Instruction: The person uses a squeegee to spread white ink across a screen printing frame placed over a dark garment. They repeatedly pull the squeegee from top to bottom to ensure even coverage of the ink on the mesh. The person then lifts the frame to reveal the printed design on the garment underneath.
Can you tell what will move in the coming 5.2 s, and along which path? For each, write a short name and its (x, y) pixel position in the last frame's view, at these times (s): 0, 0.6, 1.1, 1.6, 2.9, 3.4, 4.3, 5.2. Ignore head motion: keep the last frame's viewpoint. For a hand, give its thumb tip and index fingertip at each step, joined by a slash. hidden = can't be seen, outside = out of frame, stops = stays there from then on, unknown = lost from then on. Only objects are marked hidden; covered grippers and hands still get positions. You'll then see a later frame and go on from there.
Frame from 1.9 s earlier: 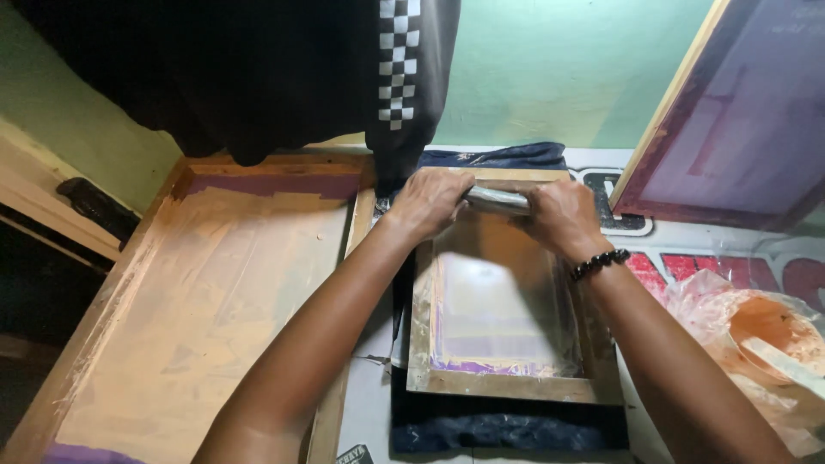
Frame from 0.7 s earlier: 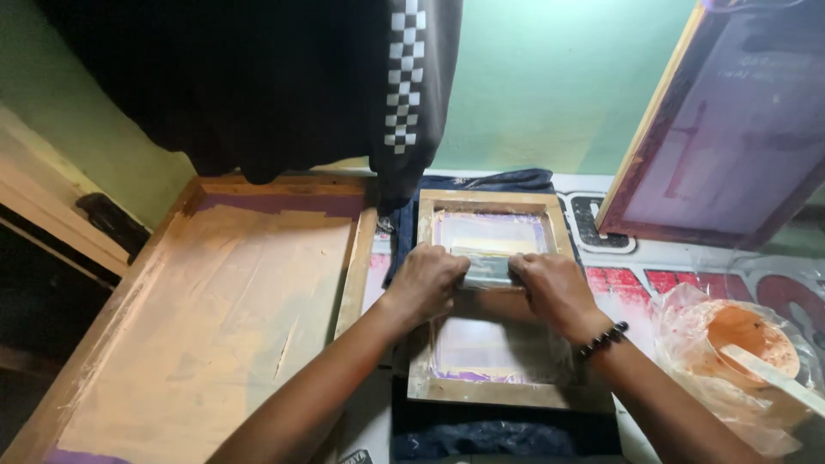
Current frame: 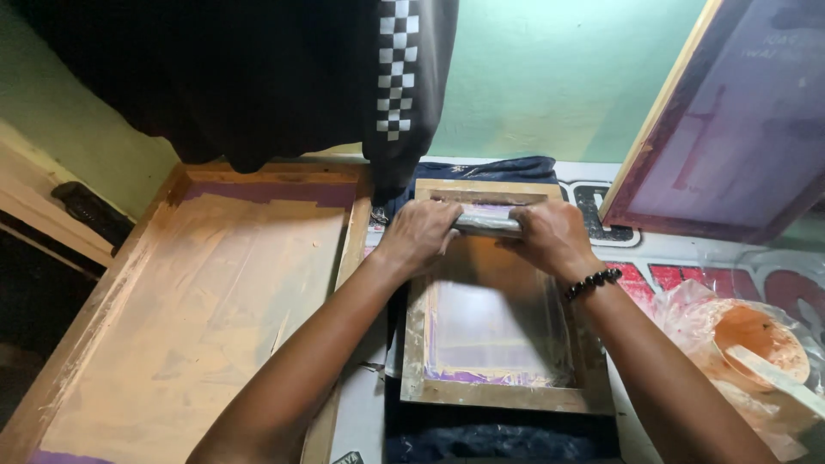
metal-handled squeegee: (489, 224) (509, 315) (499, 319) (494, 208) (503, 289) (490, 233) (494, 252) (488, 243)
left hand: (451, 235)/(451, 221) (467, 330)/(461, 319) (468, 327)/(458, 328) (466, 218)/(461, 205) (459, 300)/(464, 289) (458, 240)/(461, 226) (458, 263)/(459, 252) (453, 249)/(454, 233)
right hand: (509, 243)/(517, 229) (537, 333)/(535, 308) (558, 343)/(522, 312) (509, 227)/(520, 208) (547, 311)/(537, 297) (508, 255)/(517, 236) (526, 259)/(526, 249) (513, 269)/(521, 250)

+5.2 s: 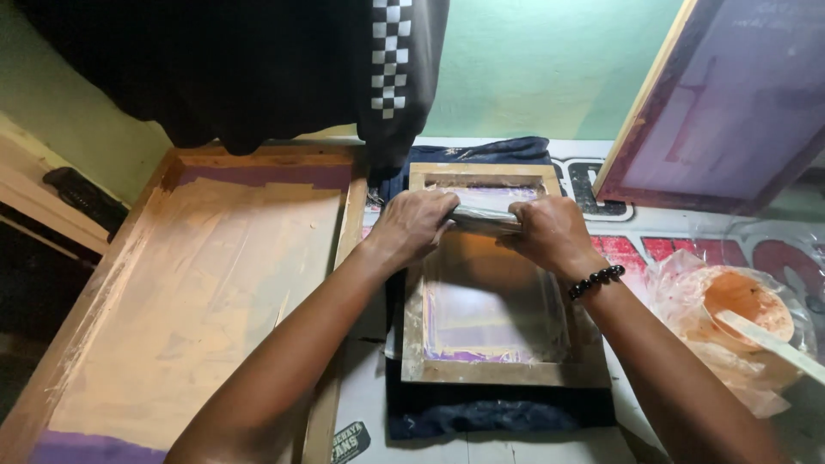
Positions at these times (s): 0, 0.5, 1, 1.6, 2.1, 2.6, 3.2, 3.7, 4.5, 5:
metal-handled squeegee: (485, 219) (505, 322) (482, 269) (485, 202) (503, 301) (490, 221) (488, 227) (499, 198) (497, 275) (496, 227)
left hand: (450, 225)/(451, 210) (464, 340)/(458, 324) (438, 293)/(442, 280) (452, 202)/(454, 194) (465, 315)/(456, 303) (453, 224)/(453, 222) (451, 245)/(449, 230) (452, 205)/(462, 191) (455, 292)/(451, 280) (453, 239)/(457, 225)
right hand: (509, 244)/(517, 225) (540, 340)/(535, 316) (523, 286)/(507, 267) (507, 223)/(514, 208) (535, 325)/(534, 299) (516, 236)/(518, 222) (522, 238)/(514, 227) (533, 220)/(536, 208) (532, 297)/(530, 269) (527, 248)/(531, 228)

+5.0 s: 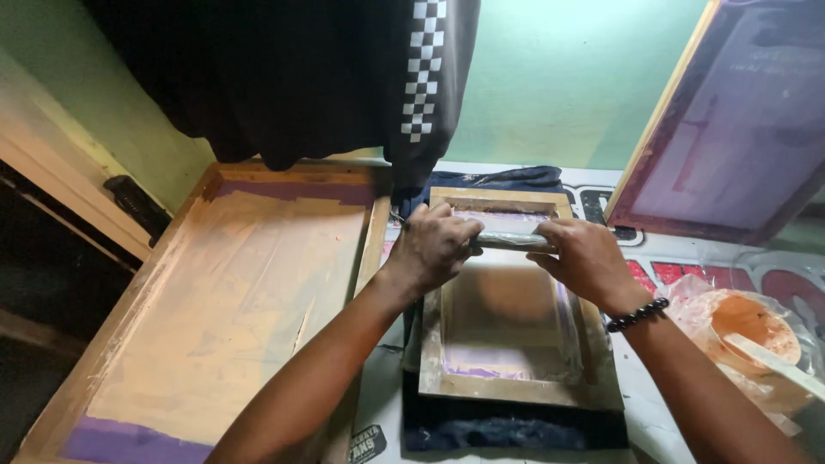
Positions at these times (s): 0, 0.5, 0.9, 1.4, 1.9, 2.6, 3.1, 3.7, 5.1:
metal-handled squeegee: (509, 241) (515, 245) (510, 217) (493, 247) (525, 324) (490, 223) (500, 314) (510, 254) (503, 210)
left hand: (468, 250)/(473, 237) (465, 251)/(472, 239) (465, 209)/(479, 201) (456, 248)/(457, 239) (471, 337)/(473, 320) (453, 235)/(457, 216) (460, 329)/(453, 313) (472, 262)/(474, 248) (471, 214)/(474, 199)
right hand: (538, 262)/(542, 243) (556, 270)/(547, 251) (535, 245)/(544, 229) (520, 269)/(528, 256) (559, 343)/(552, 328) (516, 241)/(517, 231) (536, 333)/(532, 317) (542, 272)/(537, 252) (537, 235)/(539, 222)

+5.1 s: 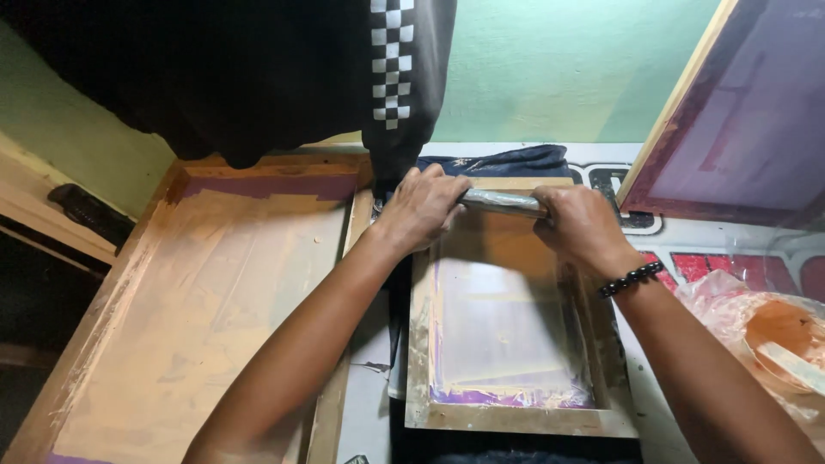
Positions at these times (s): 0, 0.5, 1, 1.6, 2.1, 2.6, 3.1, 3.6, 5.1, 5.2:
metal-handled squeegee: (501, 202) (500, 243) (517, 255) (508, 349) (494, 288) (499, 208) (493, 286) (507, 232) (511, 257) (504, 210)
left hand: (464, 210)/(467, 192) (463, 276)/(453, 262) (474, 279)/(466, 266) (456, 368)/(447, 359) (450, 309)/(448, 298) (459, 219)/(461, 203) (446, 300)/(444, 284) (463, 245)/(461, 230) (459, 265)/(462, 253) (456, 219)/(460, 203)
right hand: (542, 228)/(544, 213) (531, 251)/(517, 224) (558, 278)/(543, 241) (563, 351)/(540, 346) (543, 295)/(519, 277) (532, 227)/(534, 207) (530, 300)/(533, 287) (541, 255)/(550, 237) (561, 282)/(571, 275) (548, 230)/(559, 222)

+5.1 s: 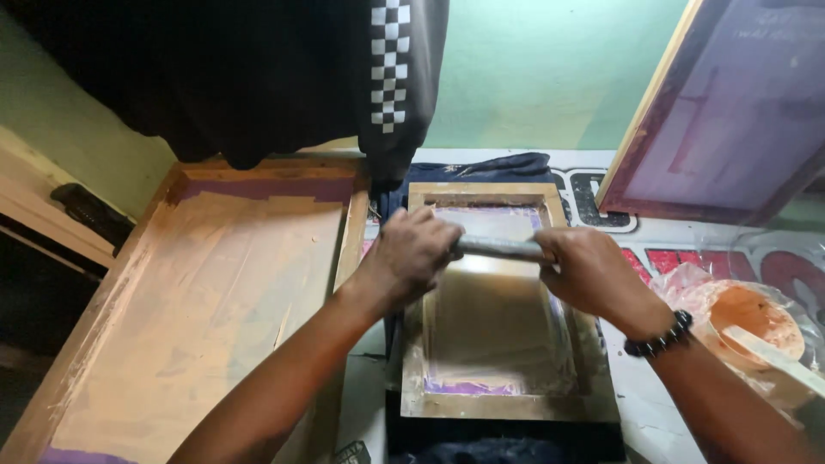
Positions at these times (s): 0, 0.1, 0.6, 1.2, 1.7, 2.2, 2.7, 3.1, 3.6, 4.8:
metal-handled squeegee: (498, 249) (491, 208) (489, 257) (497, 254) (501, 253) (475, 230) (500, 346) (484, 264) (487, 211) (489, 260)
left hand: (450, 256)/(453, 246) (447, 215)/(450, 201) (449, 269)/(448, 261) (450, 267)/(456, 250) (454, 265)/(459, 251) (440, 234)/(441, 217) (454, 370)/(447, 352) (440, 297)/(446, 283) (444, 217)/(456, 203) (452, 272)/(464, 261)
right hand: (543, 272)/(552, 265) (531, 226)/(541, 219) (519, 272)/(520, 258) (531, 271)/(529, 250) (546, 273)/(551, 263) (505, 254)/(513, 235) (544, 358)/(533, 335) (524, 286)/(510, 265) (515, 232)/(520, 212) (520, 272)/(514, 257)

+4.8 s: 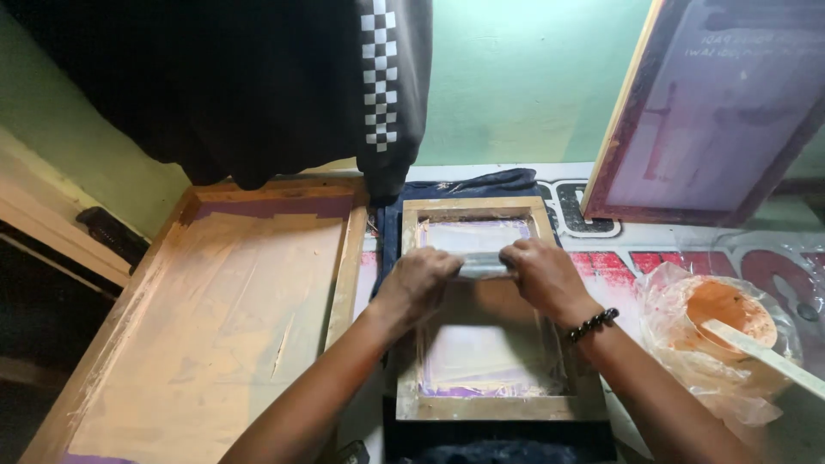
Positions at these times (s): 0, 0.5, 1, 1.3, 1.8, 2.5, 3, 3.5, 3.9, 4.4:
metal-handled squeegee: (482, 266) (490, 223) (492, 313) (504, 320) (497, 326) (475, 230) (483, 267) (496, 279) (496, 328) (489, 232)
left hand: (447, 278)/(458, 267) (453, 236)/(464, 220) (440, 335)/(460, 310) (455, 335)/(464, 322) (451, 339)/(464, 329) (431, 236)/(453, 215) (428, 298)/(450, 264) (456, 285)/(465, 275) (440, 348)/(460, 329) (447, 219)/(466, 215)
right hand: (512, 277)/(506, 262) (524, 241)/(517, 225) (521, 325)/(515, 309) (529, 342)/(528, 321) (545, 339)/(526, 325) (495, 252)/(507, 240) (510, 286)/(506, 265) (528, 296)/(519, 272) (544, 343)/(519, 325) (518, 260)/(522, 244)

